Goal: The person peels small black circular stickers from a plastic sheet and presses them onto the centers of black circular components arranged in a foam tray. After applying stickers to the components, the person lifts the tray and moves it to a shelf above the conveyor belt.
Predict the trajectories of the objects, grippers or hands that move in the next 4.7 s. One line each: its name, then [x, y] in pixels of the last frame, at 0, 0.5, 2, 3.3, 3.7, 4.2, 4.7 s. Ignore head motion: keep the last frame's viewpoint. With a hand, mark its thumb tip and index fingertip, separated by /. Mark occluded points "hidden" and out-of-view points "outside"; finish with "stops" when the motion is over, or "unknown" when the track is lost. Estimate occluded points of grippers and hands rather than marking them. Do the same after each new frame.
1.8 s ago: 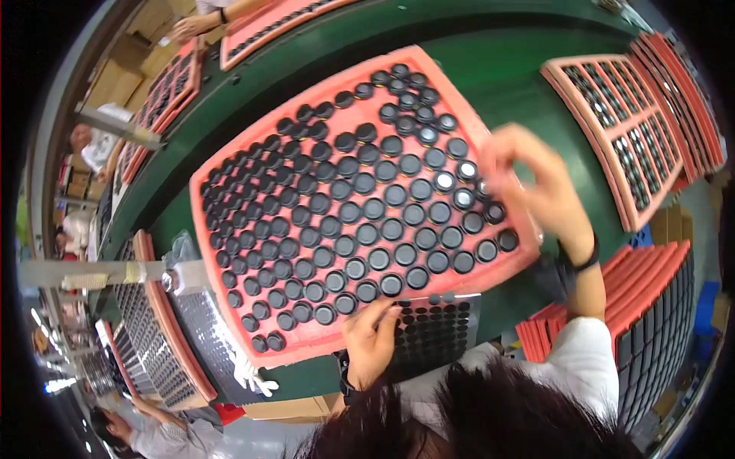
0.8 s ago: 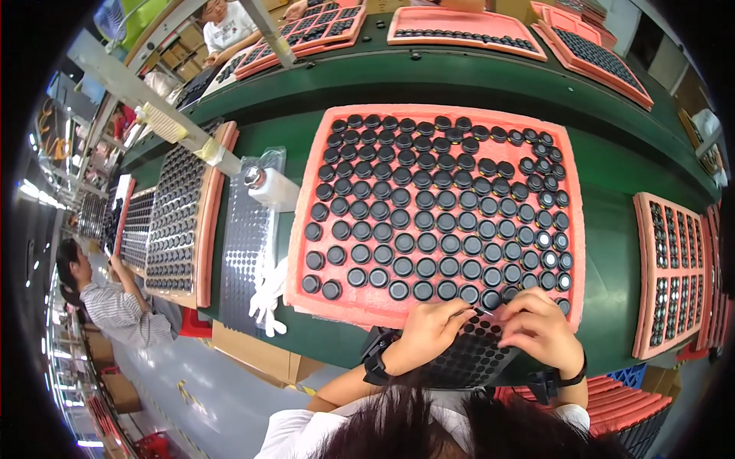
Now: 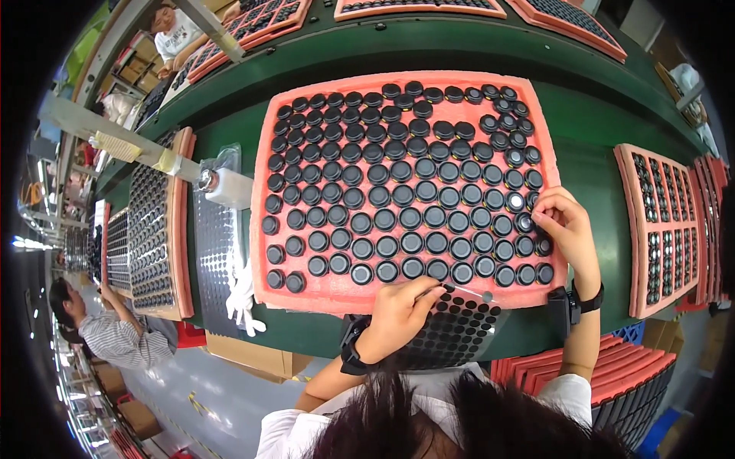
small black round sticker: [487, 296] [481, 298] [482, 298] [482, 302] [520, 201] [514, 202] [513, 203]
right hand: [537, 219]/[541, 216] [540, 207]/[542, 206] [530, 227]/[537, 219] [494, 303]/[499, 295] [523, 202]/[525, 198] stops

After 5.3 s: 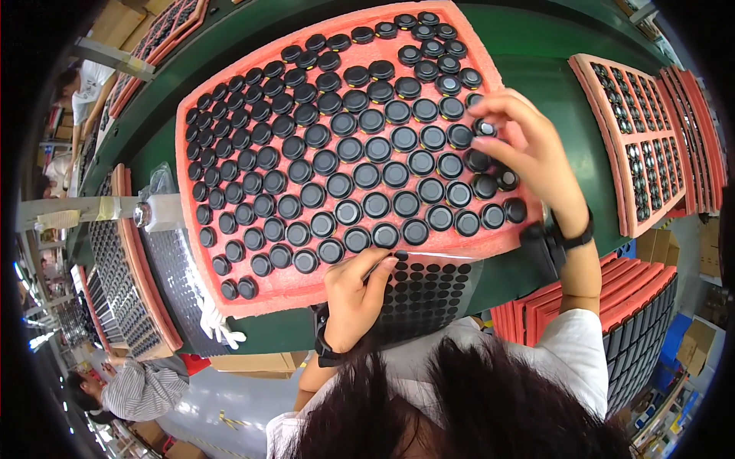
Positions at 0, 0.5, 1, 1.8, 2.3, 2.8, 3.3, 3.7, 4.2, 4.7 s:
clear plastic sheet of black round stickers: [423, 296] [408, 304] [409, 299] [408, 296] [405, 298] [409, 302] stops
left hand: [388, 258]/[387, 252] [389, 258]/[390, 251] [384, 258]/[385, 249] [369, 256]/[372, 258] [374, 257]/[374, 260] [375, 264]/[381, 256] [374, 273]/[386, 266] [374, 278]/[388, 269] stops
right hand: [479, 146]/[480, 113] [407, 258]/[407, 244] [404, 250]/[407, 240] [403, 252]/[404, 238] [399, 259]/[403, 239] [400, 260]/[406, 241] [409, 267]/[411, 251] [410, 269]/[413, 258] stops

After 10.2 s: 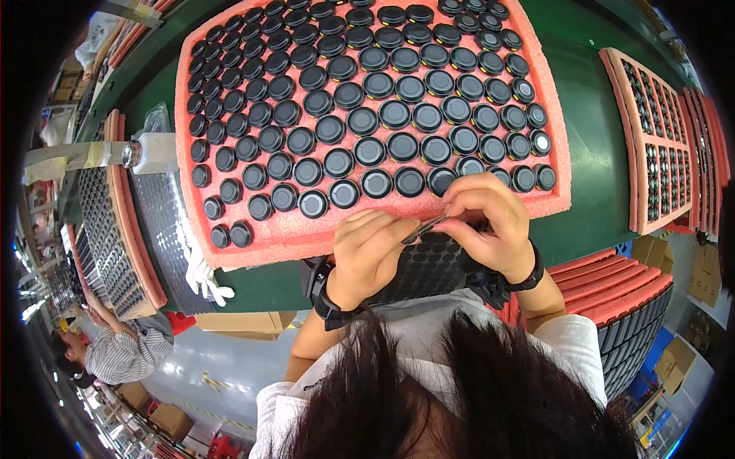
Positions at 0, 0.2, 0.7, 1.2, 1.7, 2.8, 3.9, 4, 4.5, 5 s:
clear plastic sheet of black round stickers: [425, 265] [424, 266] [424, 264] [424, 264] [434, 256] [442, 255] [438, 255] [437, 253] [435, 266] [430, 259]
small black round sticker: hidden hidden hidden [442, 232] hidden [532, 118] [529, 121] [530, 120] [533, 128] [611, 6]
right hand: [436, 223]/[452, 206] [437, 222]/[453, 208] [441, 222]/[458, 210] [444, 229]/[453, 221] [468, 239]/[475, 232] [538, 121]/[540, 118] [536, 125]/[541, 122] [539, 122]/[544, 119] [545, 133]/[546, 129] unknown

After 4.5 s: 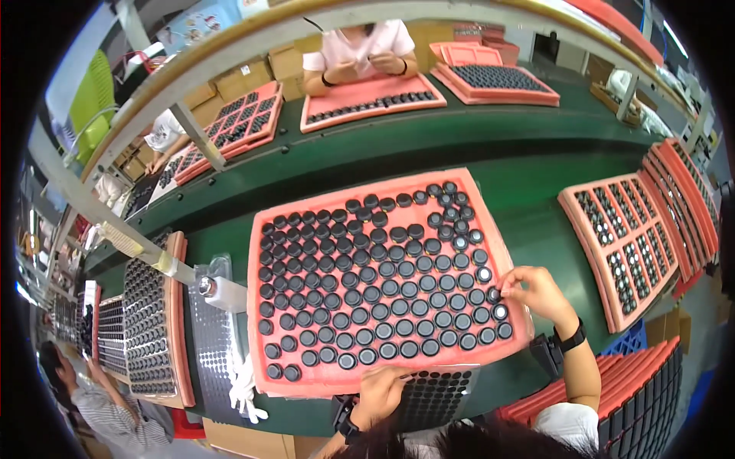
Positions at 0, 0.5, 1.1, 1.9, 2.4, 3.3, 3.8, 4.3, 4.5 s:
small black round sticker: [497, 291] [537, 171] [547, 34] [547, 32] [545, 28] hidden hidden hidden hidden
small black round sticker: hidden hidden hidden hidden hidden [412, 367] [462, 335] [503, 304] [503, 306]
right hand: [506, 292]/[507, 289] [484, 63]/[482, 64] [557, 44]/[552, 41] [553, 35]/[548, 32] [551, 27]/[552, 27] [419, 371]/[419, 360] [491, 314]/[493, 311] [509, 302]/[511, 301] [509, 306]/[510, 303]

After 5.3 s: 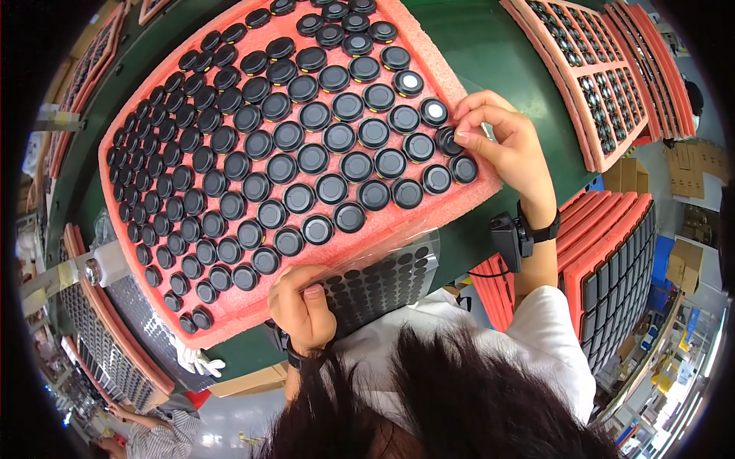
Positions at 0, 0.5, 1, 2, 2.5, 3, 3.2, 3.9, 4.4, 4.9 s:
clear plastic sheet of black round stickers: [378, 281] [376, 283] [377, 282] [379, 282] [379, 281] [379, 280] [380, 279] [385, 281] [358, 302] [362, 306]
left hand: [310, 282]/[312, 265] [309, 285]/[309, 271] [311, 287]/[312, 273] [316, 289]/[311, 274] [317, 289]/[310, 273] [317, 288]/[310, 273] [318, 287]/[311, 272] [313, 270]/[322, 260] [313, 265]/[325, 261] [316, 268]/[327, 265]
right hand: [459, 138]/[460, 133] [459, 146]/[462, 140] [458, 144]/[461, 138] [457, 144]/[462, 135] [459, 142]/[464, 135] [456, 143]/[462, 138] [459, 148]/[462, 139] [466, 158]/[466, 135] [327, 267]/[320, 254] [345, 287]/[344, 278]

